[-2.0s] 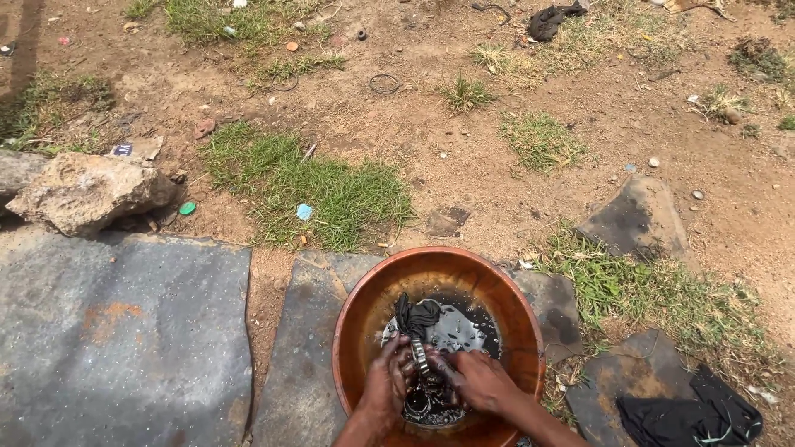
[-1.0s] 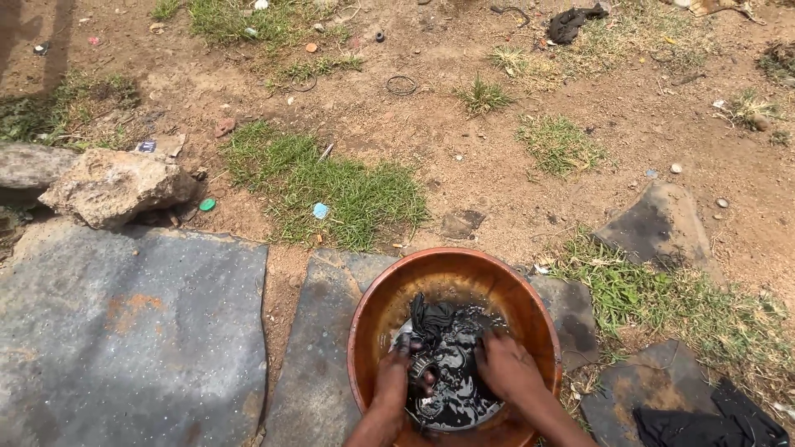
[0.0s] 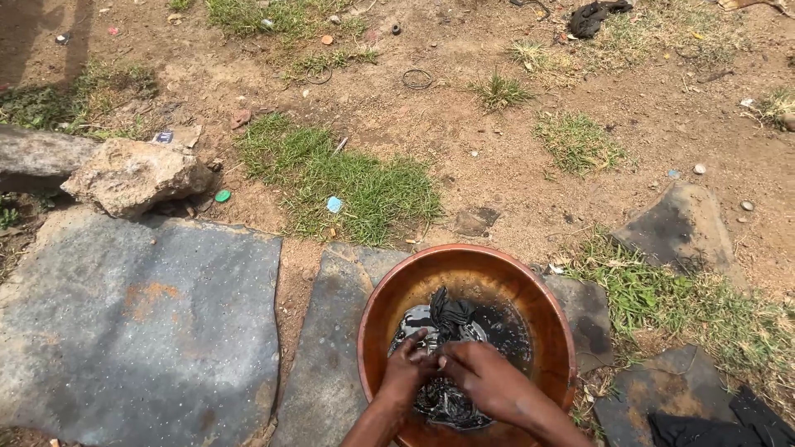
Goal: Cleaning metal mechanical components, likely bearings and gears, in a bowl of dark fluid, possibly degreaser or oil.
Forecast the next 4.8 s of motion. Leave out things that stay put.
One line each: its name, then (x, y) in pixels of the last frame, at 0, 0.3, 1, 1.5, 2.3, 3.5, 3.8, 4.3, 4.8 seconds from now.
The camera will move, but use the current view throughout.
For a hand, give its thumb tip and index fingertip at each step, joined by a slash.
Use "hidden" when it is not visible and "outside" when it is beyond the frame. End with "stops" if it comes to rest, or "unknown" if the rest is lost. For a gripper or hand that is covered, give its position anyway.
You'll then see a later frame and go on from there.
tapered roller bearing: (431, 361) (425, 362) (415, 363) (413, 354) (433, 366) (460, 356) (464, 374) stops
left hand: (433, 362)/(427, 334) (417, 353)/(428, 353) (407, 342)/(410, 338) (424, 356)/(403, 341) (432, 346)/(445, 340) (434, 334)/(464, 341) stops
right hand: (445, 359)/(445, 372) (472, 350)/(480, 347) (462, 363)/(460, 351) (442, 378)/(459, 381) (464, 393)/(436, 347) (461, 380)/(461, 338) (459, 365)/(461, 333) (460, 384)/(461, 340) (464, 380)/(460, 344)

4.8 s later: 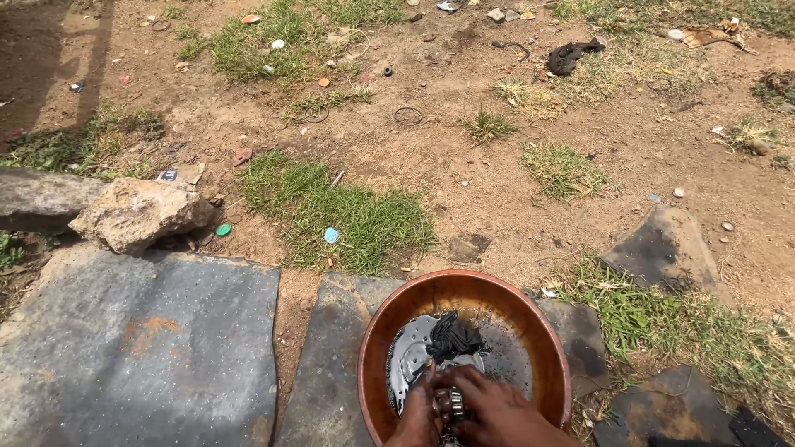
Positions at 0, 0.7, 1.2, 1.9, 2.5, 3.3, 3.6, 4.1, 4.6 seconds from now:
tapered roller bearing: (455, 402) (456, 407) (461, 406) (453, 408) (445, 399) (434, 390) (439, 398) (439, 401) (446, 409)
left hand: (430, 366)/(458, 376) (432, 367)/(462, 375) (433, 369)/(468, 381) (427, 362)/(463, 375) (429, 359)/(451, 366) (407, 352)/(436, 356) (412, 354)/(449, 365) (409, 358)/(439, 369) (412, 358)/(447, 374)
right hand: (458, 412)/(452, 375) (456, 429)/(448, 386) (461, 439)/(455, 393) (455, 424)/(458, 387) (459, 437)/(445, 400) (461, 432)/(447, 391) (463, 439)/(442, 411) (457, 398)/(466, 388) (450, 418)/(447, 394)

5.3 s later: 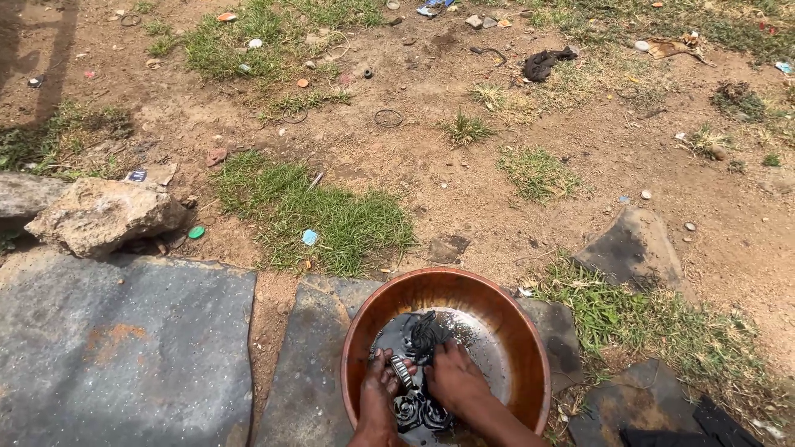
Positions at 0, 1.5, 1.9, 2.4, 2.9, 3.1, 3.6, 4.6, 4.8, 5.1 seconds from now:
tapered roller bearing: (401, 371) (390, 374) (398, 379) (403, 388) (396, 382) (389, 393) (399, 388) (415, 388) (414, 388) (423, 393)
small black soaked rag: (426, 334) (426, 334) (426, 334) (426, 334) (420, 334) (393, 337) stops
left hand: (378, 352)/(393, 353) (378, 357)/(387, 351) (395, 351)/(405, 358) (389, 343)/(421, 347) (386, 354)/(406, 360) (377, 366)/(396, 375) (378, 361)/(408, 368) (398, 359)/(422, 361) (389, 357)/(418, 356) (404, 362)/(432, 365)
right hand: (430, 375)/(440, 350) (409, 390)/(422, 394) (407, 339)/(428, 359) (393, 351)/(409, 364) (436, 365)/(433, 361) (406, 377)/(401, 365) (421, 350)/(441, 367) (415, 369)/(422, 374) (425, 410)/(404, 360) (436, 417)/(414, 372)

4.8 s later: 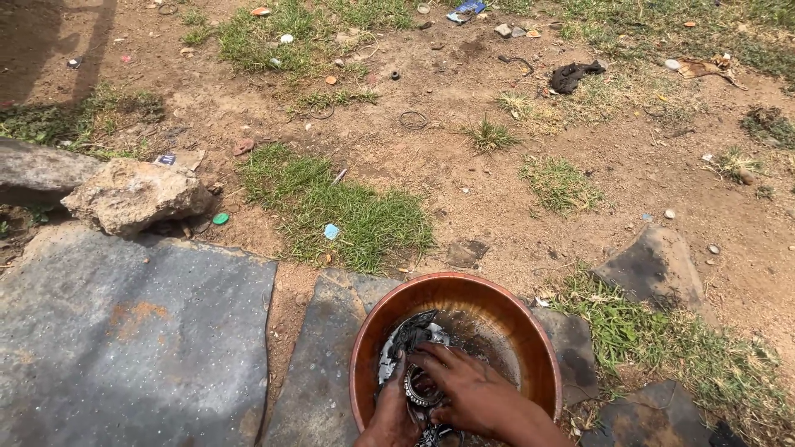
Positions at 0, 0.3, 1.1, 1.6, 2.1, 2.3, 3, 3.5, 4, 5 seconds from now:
tapered roller bearing: (422, 386) (430, 392) (430, 398) (432, 400) (441, 390) (438, 394) (443, 392) (444, 391) (447, 392) (435, 386)
left hand: (399, 353)/(427, 355) (413, 359)/(440, 364) (413, 363)/(441, 379) (400, 361)/(433, 372) (397, 357)/(437, 377) (395, 357)/(431, 373) (394, 356)/(434, 377) (390, 354)/(430, 374) (397, 356)/(440, 379) (382, 354)/(428, 373)
right hand: (433, 409)/(415, 358) (443, 416)/(423, 371) (440, 404)/(430, 362) (439, 434)/(422, 380) (441, 401)/(444, 345) (447, 436)/(418, 390) (450, 389)/(454, 341) (468, 429)/(422, 396) (458, 360)/(462, 326) (459, 432)/(420, 391)

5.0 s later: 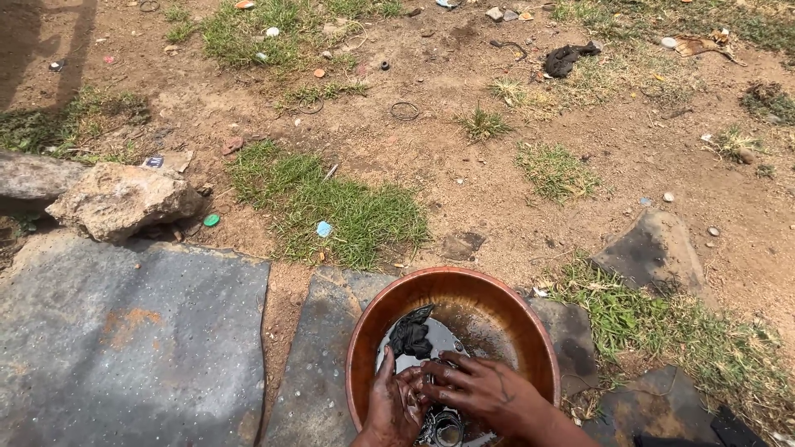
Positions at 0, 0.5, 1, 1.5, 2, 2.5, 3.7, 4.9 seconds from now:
tapered roller bearing: (436, 380) (437, 380) (424, 380) (421, 376) (437, 390) (446, 385) (444, 386) (383, 365)
left hand: (382, 349)/(429, 367) (381, 348)/(428, 365) (402, 350)/(424, 364) (411, 420)/(433, 371) (422, 363)/(428, 370) (447, 380)/(452, 367) (438, 371)/(433, 363) (380, 372)/(375, 352)
right hand: (461, 425)/(421, 385) (474, 340)/(481, 310) (462, 355)/(470, 330) (459, 362)/(461, 334) (445, 414)/(438, 364) (456, 370)/(455, 359) (466, 354)/(435, 350) (453, 405)/(432, 389)

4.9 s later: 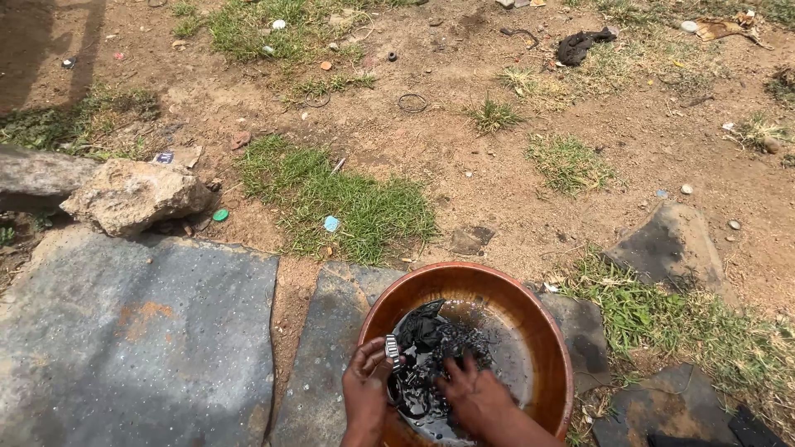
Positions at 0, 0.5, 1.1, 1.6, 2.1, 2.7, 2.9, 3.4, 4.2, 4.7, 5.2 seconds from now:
tapered roller bearing: (393, 351) (416, 363) (449, 400) (412, 368) (421, 368) (425, 374) (412, 373) (395, 368) (423, 387) (436, 387) (439, 388)
smooth steel bearing ring: hidden (470, 355) (465, 368) (471, 374) (476, 379) hidden hidden hidden (447, 361) (448, 374) (454, 378)
left hand: (390, 359)/(384, 339) (421, 382)/(418, 365) (463, 409)/(461, 401) (423, 367)/(421, 360) (431, 367)/(431, 368) (434, 381)/(434, 366) (421, 373)/(419, 363) (405, 363)/(402, 353) (432, 387)/(433, 384) (429, 369)/(434, 376) (443, 385)/(447, 387)
right hand: (463, 391)/(442, 375) (458, 369)/(466, 358) (476, 360)/(472, 351) (455, 381)/(456, 360) (473, 395)/(474, 376) (467, 380)/(462, 358) (463, 401)/(447, 374) (439, 414)/(428, 380) (466, 367)/(460, 369) (450, 380)/(441, 366) (455, 377)/(451, 385)

